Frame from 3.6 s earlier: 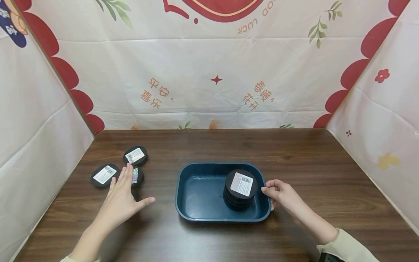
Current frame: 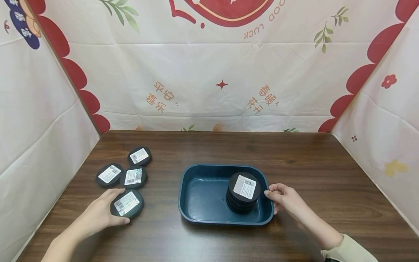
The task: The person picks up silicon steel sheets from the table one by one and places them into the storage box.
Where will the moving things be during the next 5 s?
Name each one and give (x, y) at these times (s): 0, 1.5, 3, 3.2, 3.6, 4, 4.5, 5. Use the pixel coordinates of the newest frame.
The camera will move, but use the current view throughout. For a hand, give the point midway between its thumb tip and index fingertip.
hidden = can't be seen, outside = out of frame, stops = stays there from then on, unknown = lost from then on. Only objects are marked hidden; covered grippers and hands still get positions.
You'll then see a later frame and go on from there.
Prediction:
black disc with white label: (128, 204) (152, 188) (205, 183) (206, 186) (206, 190) (208, 193) stops
left hand: (135, 204) (160, 188) (211, 184) (213, 186) (213, 189) (213, 193) (212, 196) (211, 198)

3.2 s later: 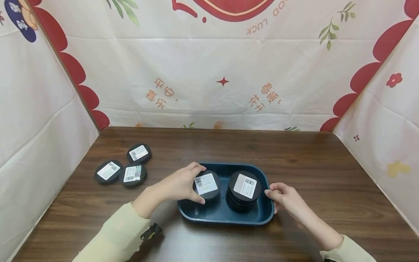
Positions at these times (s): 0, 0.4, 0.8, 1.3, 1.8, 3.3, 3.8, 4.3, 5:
black disc with white label: (206, 185) (206, 188) (208, 192) stops
left hand: (213, 185) (212, 188) (213, 192) (212, 194) (211, 197) unknown

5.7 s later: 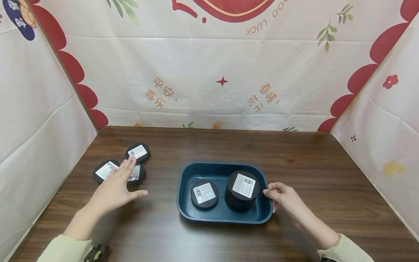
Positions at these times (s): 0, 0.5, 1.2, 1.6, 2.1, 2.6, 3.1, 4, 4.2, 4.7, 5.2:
black disc with white label: (105, 171) (105, 171) (105, 171) (105, 171) (108, 171) (108, 171) (106, 174) (110, 171) (116, 170) (137, 167) (150, 167)
left hand: (148, 175) (133, 172) (118, 168) (115, 169) (113, 171) (114, 170) (113, 175) (118, 172) (124, 169) (144, 167) (158, 167)

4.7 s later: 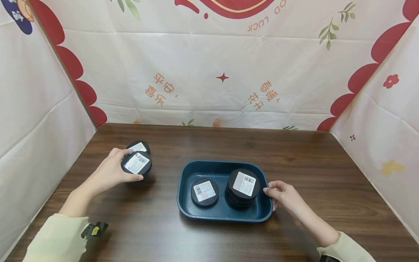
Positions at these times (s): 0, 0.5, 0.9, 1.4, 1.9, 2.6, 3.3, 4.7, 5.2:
black disc with white label: (137, 164) (150, 164) (162, 167) (181, 172) (199, 179) (206, 187) stops
left hand: (144, 164) (157, 164) (170, 168) (188, 173) (206, 179) (213, 187) (212, 188) (215, 184) (199, 177)

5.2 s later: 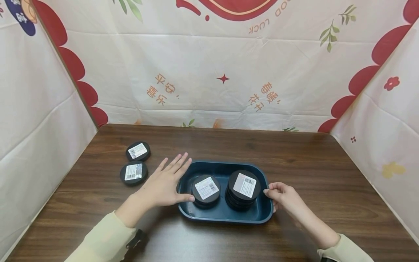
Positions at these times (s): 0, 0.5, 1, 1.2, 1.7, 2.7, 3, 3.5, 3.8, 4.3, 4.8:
black disc with white label: (134, 172) (134, 172) (134, 172) (134, 172) (134, 172) (134, 172) (134, 172) (136, 173) (138, 175) (144, 175) (148, 174)
left hand: (200, 178) (183, 174) (167, 169) (159, 166) (142, 164) (140, 174) (139, 174) (142, 174) (145, 175) (150, 175) (155, 174)

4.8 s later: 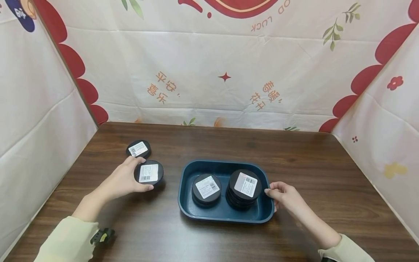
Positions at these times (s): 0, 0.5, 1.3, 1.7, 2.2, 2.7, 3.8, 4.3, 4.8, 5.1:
black disc with white label: (149, 173) (156, 174) (174, 173) (187, 176) (199, 179) (207, 184) stops
left hand: (156, 173) (164, 175) (182, 174) (194, 176) (206, 180) (213, 184) (214, 184) (214, 183) (212, 176) (206, 174)

